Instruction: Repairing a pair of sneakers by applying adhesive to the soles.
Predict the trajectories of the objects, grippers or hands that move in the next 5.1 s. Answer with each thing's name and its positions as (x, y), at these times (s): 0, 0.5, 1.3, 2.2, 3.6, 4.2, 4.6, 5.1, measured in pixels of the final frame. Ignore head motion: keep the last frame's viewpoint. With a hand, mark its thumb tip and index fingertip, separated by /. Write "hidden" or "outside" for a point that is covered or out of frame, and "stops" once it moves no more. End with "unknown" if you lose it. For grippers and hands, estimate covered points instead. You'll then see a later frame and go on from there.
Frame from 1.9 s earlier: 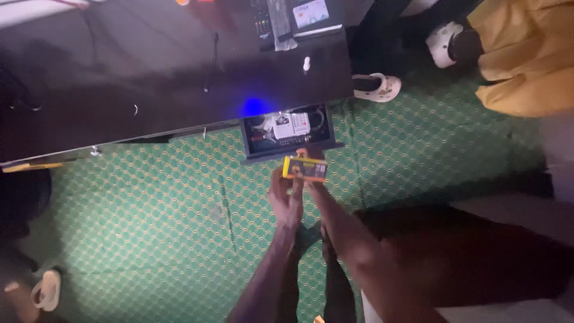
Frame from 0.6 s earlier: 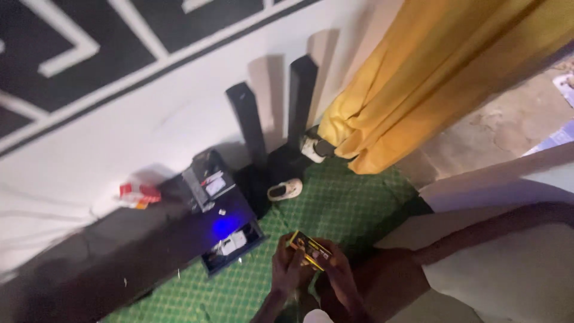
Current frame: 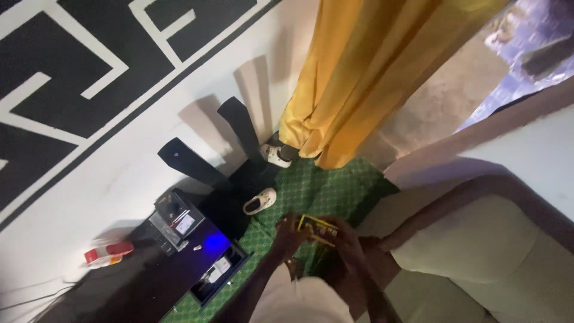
yellow and black glue box: (318, 231) (362, 174) (498, 66) outside outside outside outside outside
yellow curtain: (372, 72) (372, 72) (266, 44) hidden hidden hidden hidden hidden
light blue knotted curtain: (545, 56) (545, 56) (545, 56) (545, 56) outside outside outside hidden
left hand: (309, 230)/(301, 220) (360, 168)/(352, 158) (341, 81)/(321, 65) outside outside outside outside outside
right hand: (323, 233)/(321, 223) (371, 168)/(366, 171) (512, 59)/(500, 64) outside outside outside outside outside

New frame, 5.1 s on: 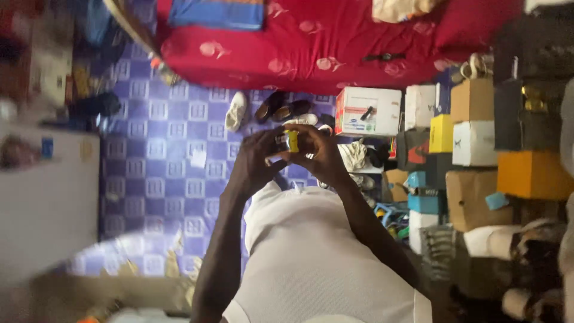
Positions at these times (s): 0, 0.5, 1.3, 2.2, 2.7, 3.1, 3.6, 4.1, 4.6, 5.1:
yellow and black glue box: (287, 142) (267, 124) (280, 112) (326, 115) (345, 98) (329, 74) (293, 68) (274, 55) (256, 62) (286, 63)
small white glue bottle: hidden hidden hidden hidden hidden hidden hidden hidden (310, 52) (327, 33)
orange glue cap: hidden hidden hidden hidden hidden hidden hidden hidden (322, 73) (350, 46)
left hand: (287, 161)/(276, 122) (265, 140)/(277, 113) (285, 124)/(294, 98) (325, 104)/(332, 120) (336, 72)/(365, 78) (326, 58)/(330, 72) (294, 53)/(302, 60) (283, 44)/(264, 40) (253, 32)/(252, 37) (303, 44)/(311, 36)
right hand: (285, 157)/(287, 126) (267, 144)/(288, 125) (287, 121)/(304, 115) (354, 104)/(355, 92) (390, 91)/(378, 95) (333, 98)/(352, 79) (316, 72)/(317, 64) (290, 78)/(294, 79) (320, 73)/(326, 69) (354, 47)/(356, 48)

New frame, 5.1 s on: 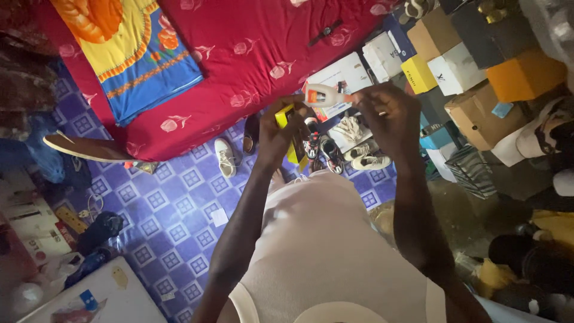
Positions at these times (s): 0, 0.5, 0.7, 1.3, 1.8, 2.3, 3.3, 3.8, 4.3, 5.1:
yellow and black glue box: (292, 135) (317, 140) (323, 140) (323, 143) (322, 147) (325, 146) (293, 171) (339, 76) stops
small white glue bottle: (324, 96) (364, 84) (387, 56) (419, 35) (444, 39) (451, 39) (390, 197) (441, 190) (435, 147) (424, 146)
orange glue cap: (352, 98) (399, 66) (435, 41) (477, 23) (482, 15) (484, 15) (408, 187) (462, 179) (448, 133) hidden
left hand: (302, 112)/(301, 98) (342, 123)/(341, 96) (352, 128)/(351, 93) (355, 131)/(357, 110) (353, 136)/(356, 116) (354, 137)/(361, 118) (308, 155)/(308, 154) (329, 118)/(321, 116) (401, 156)/(402, 142) (440, 140)/(432, 147)
right hand: (358, 98)/(359, 96) (410, 61)/(406, 61) (450, 37)/(443, 38) (509, 9)/(496, 11) (510, 15)/(503, 5) (507, 18)/(505, 11) (418, 181)/(409, 182) (472, 174)/(463, 175) (456, 130)/(450, 125) (450, 125)/(436, 141)

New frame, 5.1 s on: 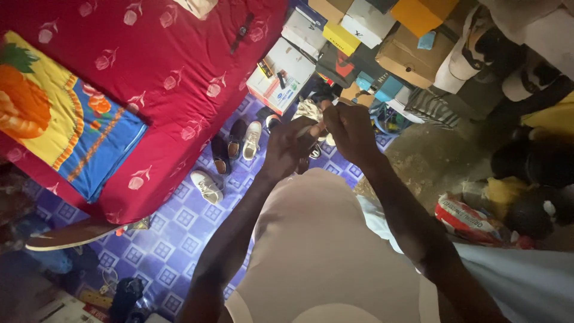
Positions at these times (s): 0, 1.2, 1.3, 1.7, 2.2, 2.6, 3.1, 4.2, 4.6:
small white glue bottle: (311, 136) (305, 152) (314, 149) (364, 144) (400, 145) (396, 139) (394, 140) (362, 138) (354, 130)
orange glue cap: hidden hidden hidden (383, 132) (421, 134) (416, 127) (417, 134) (390, 118) (386, 127)
left hand: (316, 128)/(319, 135) (321, 148)/(319, 143) (331, 147)/(327, 140) (385, 143)/(382, 133) (418, 142)/(411, 132) (417, 132)/(410, 125) (415, 134)/(408, 127) (392, 136)/(385, 120) (377, 130)/(378, 127)
right hand: (323, 108)/(327, 124) (324, 126)/(322, 144) (336, 123)/(331, 139) (389, 115)/(378, 142) (427, 113)/(421, 132) (430, 105)/(419, 128) (437, 104)/(422, 125) (401, 99)/(391, 124) (384, 103)/(381, 123)

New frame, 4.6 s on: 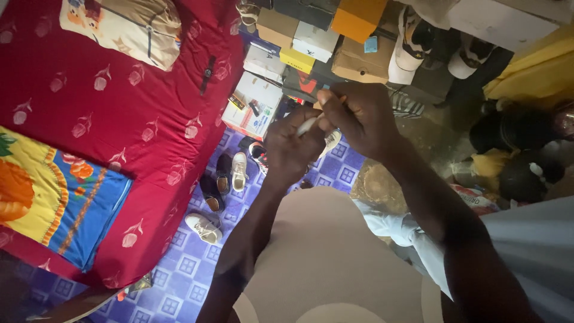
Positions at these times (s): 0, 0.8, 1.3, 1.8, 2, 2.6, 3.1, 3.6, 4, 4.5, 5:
small white glue bottle: (307, 127) (307, 149) (324, 128) (338, 114) (339, 113) (307, 131) (322, 125) (321, 130) (318, 137) (315, 143) (302, 132)
orange glue cap: (335, 118) (329, 134) (348, 113) hidden hidden hidden (368, 109) (359, 117) (352, 124) (349, 131) (364, 127)
left hand: (327, 122)/(330, 120) (317, 125)/(322, 146) (346, 129)/(343, 118) (350, 118)/(344, 101) (353, 119)/(350, 106) (304, 120)/(319, 116) (332, 136)/(339, 120) (331, 144)/(334, 124) (315, 148)/(328, 128) (314, 158)/(327, 135) (311, 147)/(317, 126)
right hand: (322, 95)/(328, 115) (330, 143)/(342, 124) (347, 108)/(356, 119) (351, 96)/(360, 116) (354, 98)/(364, 111) (409, 66)/(409, 52) (370, 120)/(359, 111) (360, 127)/(346, 118) (350, 135)/(339, 124) (344, 145)/(332, 129) (345, 138)/(336, 133)

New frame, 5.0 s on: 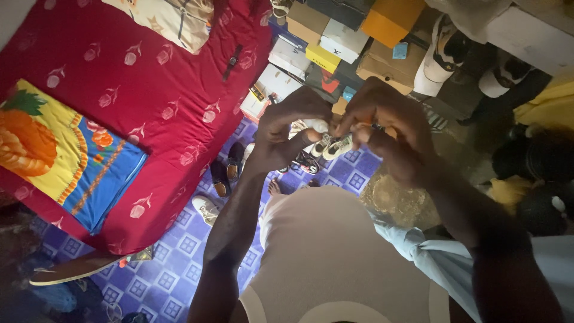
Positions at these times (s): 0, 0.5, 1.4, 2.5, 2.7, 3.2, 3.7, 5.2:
small white glue bottle: (314, 126) (310, 120) (302, 131) (288, 139) (282, 146) (268, 158) (259, 163) (389, 138)
orange glue cap: (377, 127) (376, 115) (369, 113) (350, 131) (346, 135) (334, 151) (326, 153) hidden
left hand: (321, 141)/(330, 122) (327, 130)/(328, 107) (294, 124)/(312, 121) (293, 147)/(301, 136) (282, 153)/(297, 139) (264, 166)/(281, 150) (255, 173)/(273, 155) (389, 124)/(389, 138)
right hand: (356, 136)/(347, 130) (335, 117)/(333, 109) (334, 119)/(330, 114) (324, 122)/(298, 124) (334, 158)/(318, 149) (337, 203)/(301, 171) (305, 174)/(293, 166) (428, 110)/(420, 105)

